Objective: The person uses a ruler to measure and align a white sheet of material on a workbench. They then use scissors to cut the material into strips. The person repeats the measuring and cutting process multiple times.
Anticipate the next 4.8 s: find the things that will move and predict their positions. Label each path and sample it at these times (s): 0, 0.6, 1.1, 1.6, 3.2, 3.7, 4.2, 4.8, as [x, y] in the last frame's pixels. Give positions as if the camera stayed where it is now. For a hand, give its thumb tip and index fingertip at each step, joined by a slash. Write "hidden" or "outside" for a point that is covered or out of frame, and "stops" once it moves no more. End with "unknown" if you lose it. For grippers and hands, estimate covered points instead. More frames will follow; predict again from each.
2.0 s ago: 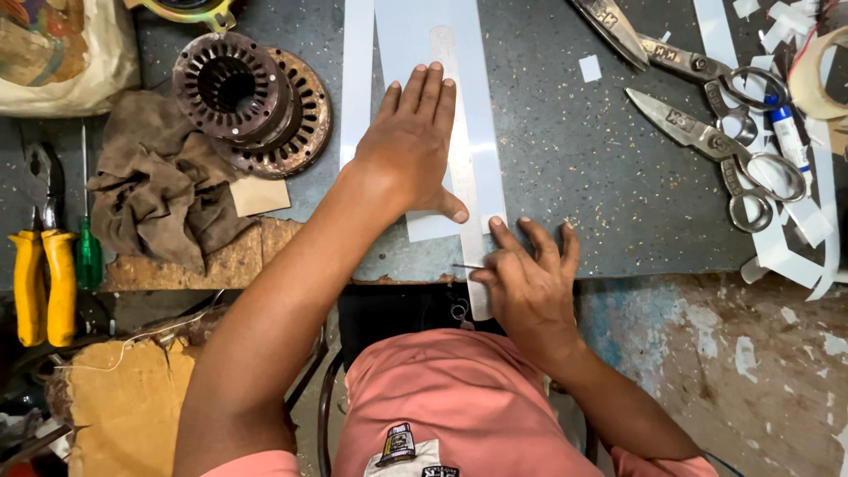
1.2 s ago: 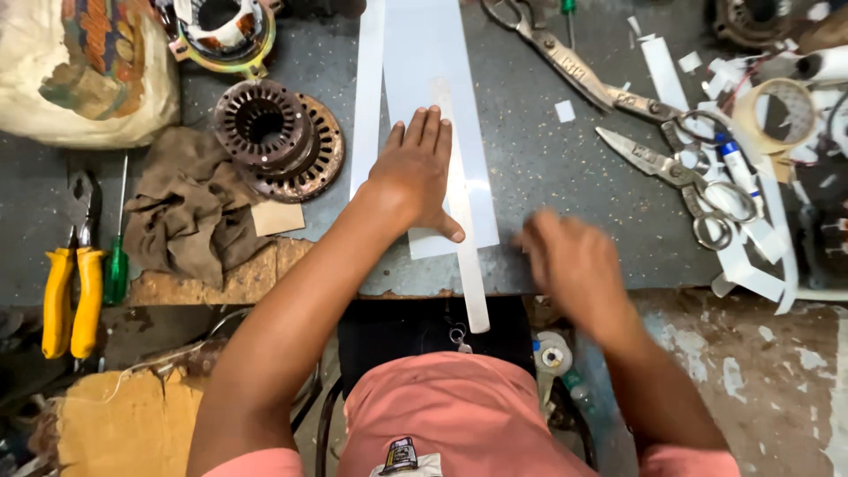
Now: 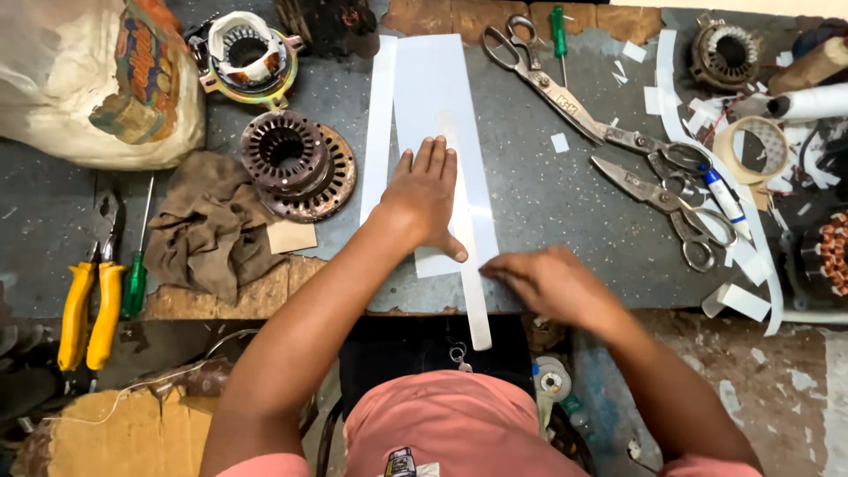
wide white sheet: [441, 148] [441, 148] [441, 148] [488, 243] hidden hidden [465, 375] [580, 172]
steel ruler: [465, 232] [465, 232] [477, 271] [555, 177] stops
small metal blade: [482, 270] [494, 261] [541, 178] hidden hidden hidden hidden hidden
left hand: [460, 266]/[446, 150] [461, 261]/[448, 147] [464, 283]/[460, 167] [475, 307]/[493, 220] outside [297, 246]/[291, 250] [444, 346]/[429, 346] [492, 319]/[477, 254]
right hand: [502, 276]/[485, 267] [512, 268]/[504, 252] [487, 354]/[478, 358] [501, 332]/[492, 324] unknown

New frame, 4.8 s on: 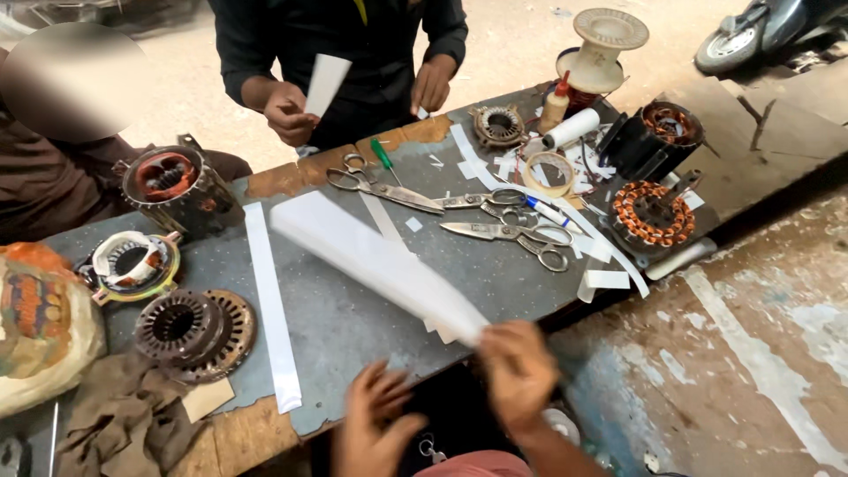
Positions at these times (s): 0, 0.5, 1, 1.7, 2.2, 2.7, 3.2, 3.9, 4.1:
wide white sheet: [382, 269] [358, 320] [326, 285] [331, 245] [319, 248] [345, 275] [350, 300] [375, 319] [374, 319]
large steel scissors: [511, 233] [511, 233] [512, 333] [428, 413] [424, 415] [433, 426] [432, 425] [422, 428] [429, 413]
left hand: [407, 413]/[372, 362] [419, 379]/[408, 354] [395, 346]/[385, 324] [390, 353]/[390, 331] [384, 362]/[386, 344] [378, 359]/[383, 345] [354, 351]/[358, 337] stops
right hand: [492, 345]/[493, 340] [545, 248]/[539, 240] [509, 381]/[512, 363] [450, 460]/[452, 435] [452, 470]/[464, 449] [462, 472]/[457, 444] [464, 466]/[456, 448] [456, 474]/[432, 435] [461, 456]/[460, 447]

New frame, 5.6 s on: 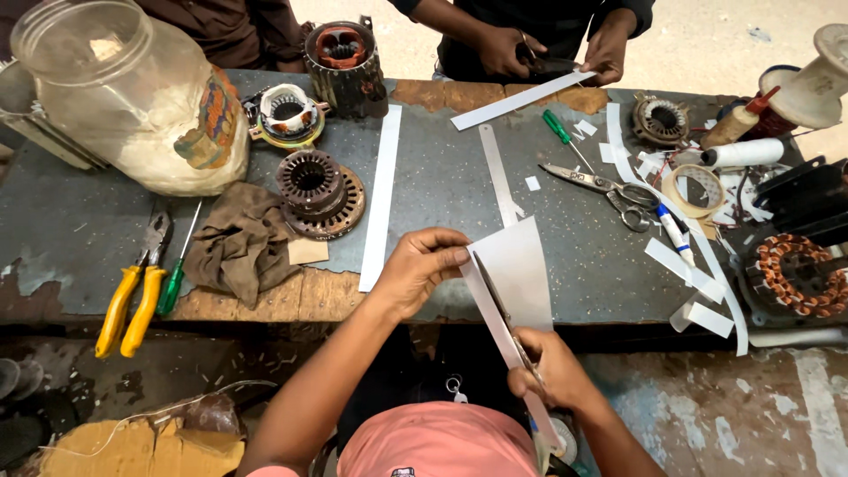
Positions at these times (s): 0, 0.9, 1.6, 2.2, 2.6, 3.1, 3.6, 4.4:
wide white sheet: [514, 281] [511, 226] stops
large steel scissors: [510, 331] [516, 227] [516, 227] [520, 232] [541, 266] [480, 331] [474, 332] [474, 337]
narrow white strip: [510, 347] [516, 319] [442, 305] [584, 247] [369, 162] [412, 154] [380, 146] [381, 194]
left hand: [461, 252]/[468, 244] [447, 264]/[454, 249] [395, 294]/[396, 290] [457, 345]/[467, 325] [453, 270]/[454, 258] [458, 277]/[462, 265] [448, 285]/[453, 274] [426, 254]/[432, 247]
right hand: [511, 379]/[506, 362] [531, 278]/[527, 263] [488, 325]/[492, 315] [548, 271]/[553, 251] [529, 323]/[528, 302] [491, 388]/[479, 372] [481, 394]/[490, 384] [487, 393]/[492, 381]

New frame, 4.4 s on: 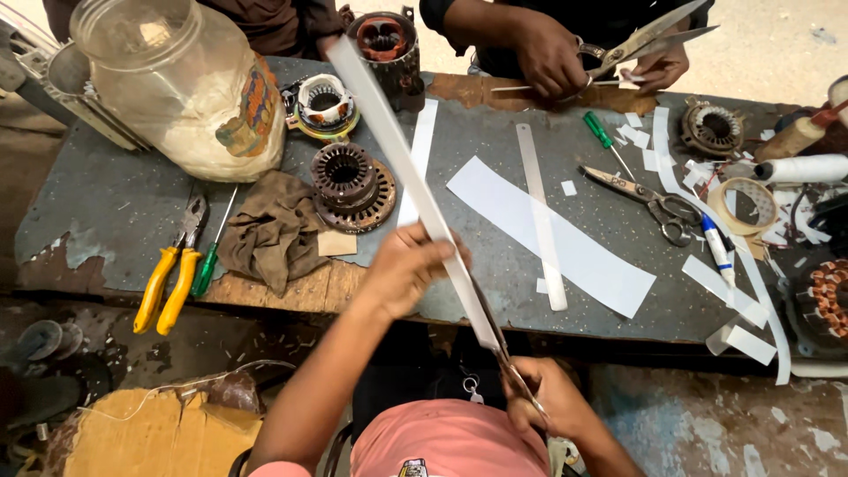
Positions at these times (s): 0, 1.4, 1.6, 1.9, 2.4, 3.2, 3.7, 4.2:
large steel scissors: [501, 351] [514, 340] [514, 342] [517, 342] [521, 340] [607, 284] [678, 274] [678, 274]
narrow white strip: [417, 196] [487, 307] [481, 310] [504, 344] [520, 366] [554, 357] [520, 341] [454, 312]
left hand: [458, 261]/[464, 254] [468, 266]/[475, 260] [454, 246]/[459, 239] [474, 268]/[480, 262] [471, 263]/[478, 256] [516, 333]/[519, 323] [507, 344]/[510, 337] [337, 311]/[335, 308]
right hand: [507, 409]/[513, 397] [518, 396]/[522, 386] [519, 400]/[519, 384] [523, 397]/[524, 385] [525, 393]/[525, 382] [640, 330]/[655, 305] [518, 345]/[525, 336] [572, 320]/[581, 315]

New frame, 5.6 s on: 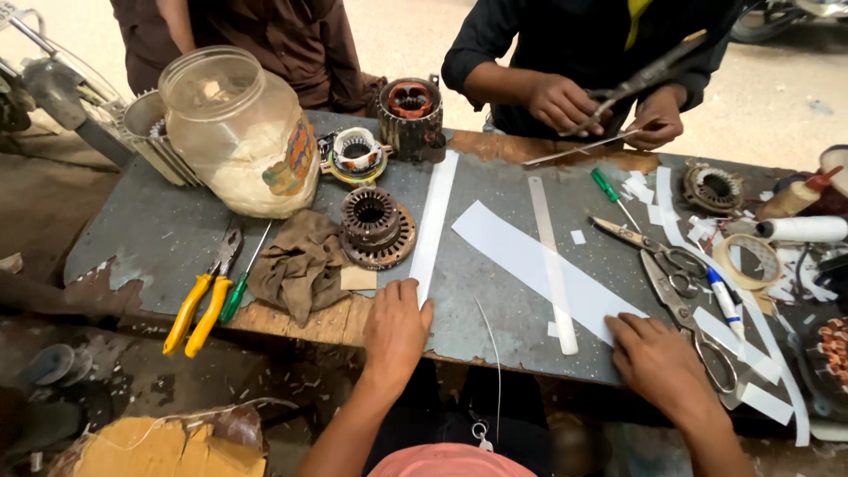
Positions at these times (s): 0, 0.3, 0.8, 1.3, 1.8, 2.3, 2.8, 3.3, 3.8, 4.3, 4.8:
wide white sheet: [550, 274] [550, 274] [568, 291] [595, 242] [531, 283] [508, 272] [494, 271] stops
steel ruler: [553, 265] [553, 265] [553, 265] [553, 265] [553, 265] [553, 265] [573, 287] [500, 284] [504, 263] [508, 264] [513, 266]
thin white sliver: [496, 360] [496, 360] [527, 414] hidden hidden hidden hidden hidden hidden hidden hidden
small metal blade: hidden hidden hidden hidden hidden hidden hidden [566, 255] [564, 284] [563, 314] [506, 352]
left hand: [432, 303]/[414, 285] [445, 311]/[435, 293] [475, 395]/[487, 387] [353, 350]/[365, 320] [500, 334]/[518, 282] [488, 321]/[496, 267] [486, 315]/[489, 251] [496, 293]/[502, 233] [499, 277]/[509, 204] stops
right hand: [617, 350]/[613, 319] [611, 371]/[619, 324] [621, 384]/[624, 360] [606, 321]/[607, 307] [531, 363]/[527, 339] [578, 371]/[588, 346] [592, 379]/[605, 378] [543, 317]/[543, 313] [570, 300]/[573, 293] [566, 321]/[570, 311] [510, 363]/[514, 354]

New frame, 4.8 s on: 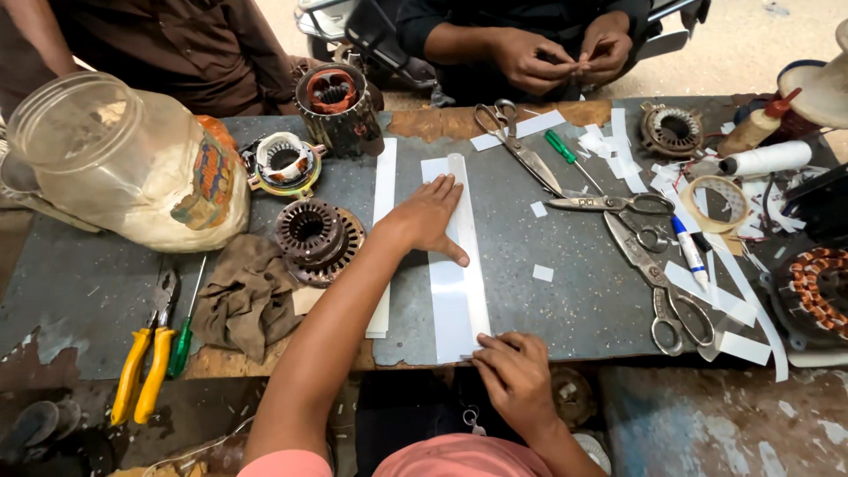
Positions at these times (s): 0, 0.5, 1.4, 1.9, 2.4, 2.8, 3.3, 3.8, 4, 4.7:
right hand: [478, 362]/[480, 354] [479, 367]/[482, 360] [482, 370]/[486, 362] [483, 371]/[484, 364] [480, 376]/[483, 368] stops

